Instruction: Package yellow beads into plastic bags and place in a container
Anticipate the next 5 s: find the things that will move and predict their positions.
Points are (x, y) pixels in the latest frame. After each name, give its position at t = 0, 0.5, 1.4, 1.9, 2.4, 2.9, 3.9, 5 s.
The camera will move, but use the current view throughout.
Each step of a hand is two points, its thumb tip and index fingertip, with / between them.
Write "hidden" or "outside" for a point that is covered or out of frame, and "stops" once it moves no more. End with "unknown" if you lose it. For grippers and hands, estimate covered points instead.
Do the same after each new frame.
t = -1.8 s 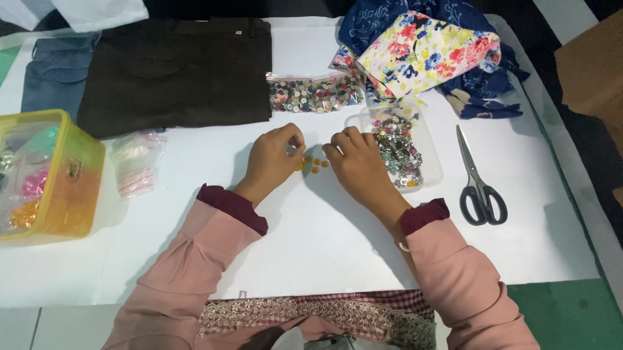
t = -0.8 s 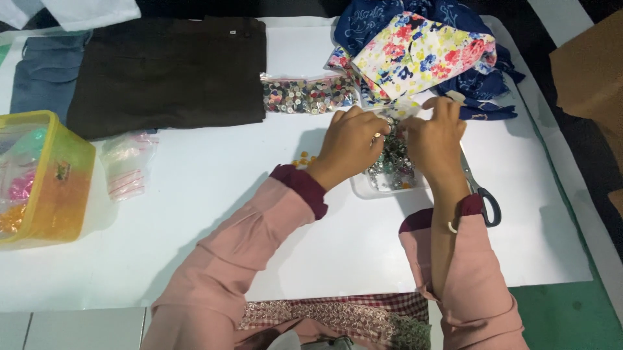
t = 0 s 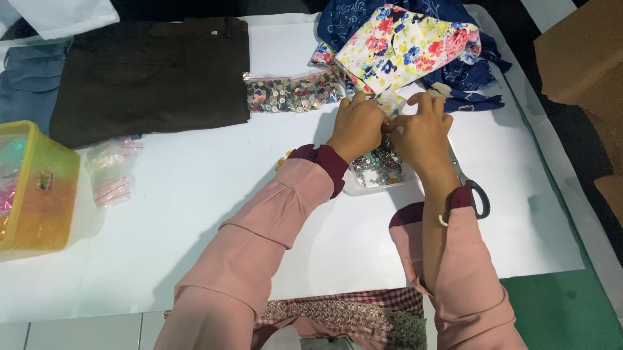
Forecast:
left hand: (379, 124)/(379, 129) (378, 125)/(380, 127) (378, 122)/(376, 127) (380, 125)/(376, 126) (370, 115)/(367, 118) (282, 129)/(282, 120) (291, 185)/(293, 173) (375, 162)/(379, 165)
right hand: (396, 134)/(393, 131) (390, 141)/(390, 138) (394, 138)/(393, 133) (394, 140)/(394, 135) (393, 131)/(397, 123) (371, 126)/(376, 119) (320, 162)/(315, 160) (396, 171)/(403, 163)

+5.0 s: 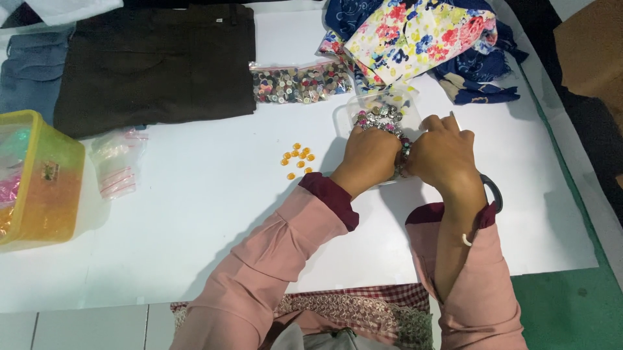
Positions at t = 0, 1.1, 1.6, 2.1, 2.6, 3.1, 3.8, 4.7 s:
left hand: (385, 156)/(390, 159) (378, 140)/(385, 140) (366, 138)/(380, 127) (367, 130)/(382, 116) (314, 147)/(323, 132) (279, 186)/(284, 171) (99, 201)/(87, 179) (111, 194)/(99, 192)
right hand: (407, 166)/(414, 158) (400, 128)/(407, 124) (402, 115)/(407, 110) (393, 115)/(399, 110) (378, 120)/(383, 115) (315, 173)/(316, 169) (145, 228)/(140, 222) (120, 187)/(117, 187)

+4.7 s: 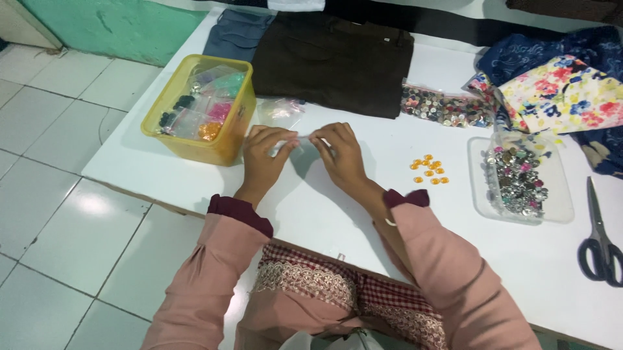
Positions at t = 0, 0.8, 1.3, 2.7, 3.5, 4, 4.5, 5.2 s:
small clear zip bag: (302, 140) (432, 116) (425, 131) (424, 129) (416, 125) (412, 127) (416, 132) (422, 130)
left hand: (299, 141)/(297, 136) (429, 116)/(431, 114) (421, 148)/(437, 116) (433, 143)/(431, 110) (430, 135)/(424, 104) (431, 133)/(422, 104) (430, 143)/(428, 112) (435, 140)/(433, 111)
right hand: (313, 137)/(310, 137) (441, 114)/(444, 111) (421, 139)/(422, 131) (445, 124)/(445, 117) (440, 143)/(431, 134) (420, 165)/(419, 158) (435, 123)/(438, 117) (453, 161)/(444, 155)

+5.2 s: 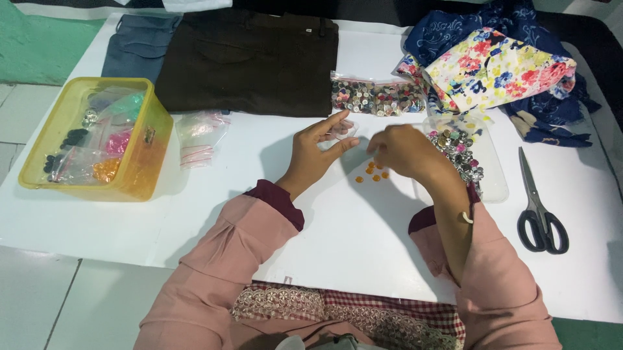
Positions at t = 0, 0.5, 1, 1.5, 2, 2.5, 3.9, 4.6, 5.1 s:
yellow bead: (359, 179) (359, 179) (359, 179) (359, 179) (358, 179) (365, 143) hidden hidden hidden
left hand: (356, 142)/(348, 111) (356, 143)/(348, 114) (361, 146)/(353, 117) (354, 141)/(344, 111) (354, 141)/(344, 111) (355, 142)/(345, 112) (358, 147)/(350, 115) (363, 150)/(356, 124) (353, 138)/(348, 113)
right hand: (381, 158)/(373, 153) (373, 157)/(365, 149) (354, 126)/(352, 113) (374, 161)/(362, 152) (367, 177)/(357, 171) (365, 147)/(363, 140) (393, 179)/(385, 175) (351, 133)/(351, 120) (381, 194)/(374, 181)

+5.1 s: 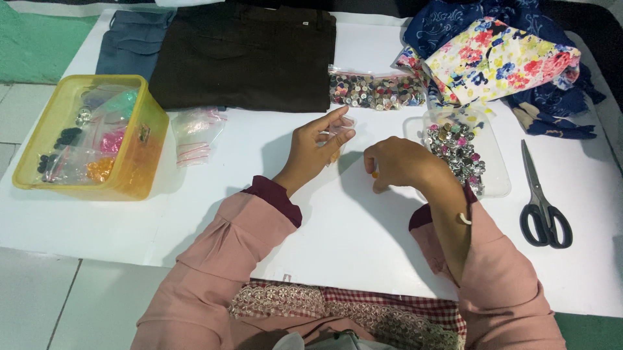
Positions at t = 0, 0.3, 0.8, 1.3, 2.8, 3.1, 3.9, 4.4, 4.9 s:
small clear zip bag: (337, 139) (341, 136) (346, 145) (344, 138) (90, 162) (99, 165) (125, 153) (108, 167) (108, 167)
left hand: (351, 133)/(346, 107) (357, 144)/(352, 112) (355, 136)/(354, 112) (350, 130)/(350, 123) (14, 190)/outside (41, 179)/(30, 169) (103, 135)/(92, 143) (394, 154)/(401, 146) (448, 135)/(450, 137)
right hand: (380, 189)/(373, 176) (384, 170)/(378, 167) (369, 127)/(351, 117) (351, 123)/(355, 119) (71, 164)/(60, 162) (84, 171)/(80, 167) (187, 175)/(181, 167) (474, 112)/(471, 103) (468, 135)/(463, 125)

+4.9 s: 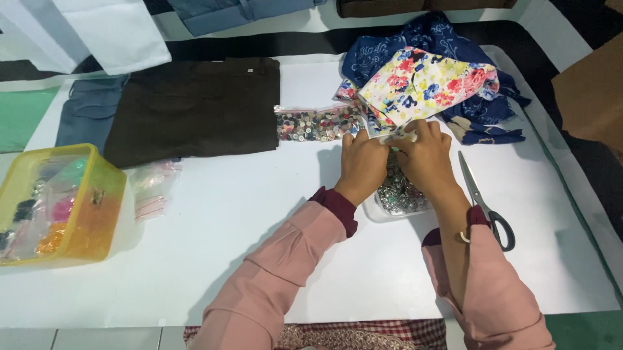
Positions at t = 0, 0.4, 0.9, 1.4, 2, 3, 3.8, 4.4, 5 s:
dark round button: hidden hidden hidden (291, 180) hidden (306, 183) (306, 183) hidden hidden
left hand: (381, 157)/(383, 158) (379, 157)/(380, 160) (379, 154)/(382, 149) (307, 180)/(309, 176) (302, 184)/(305, 180) (379, 176)/(380, 183) (379, 165)/(378, 166) (298, 184)/(297, 186) (303, 184)/(298, 183)
right hand: (401, 154)/(394, 146) (400, 159)/(397, 149) (405, 138)/(406, 134) (319, 183)/(318, 185) (314, 183)/(315, 183) (389, 158)/(392, 156) (398, 149)/(397, 141) (322, 181)/(316, 181) (331, 176)/(322, 174)

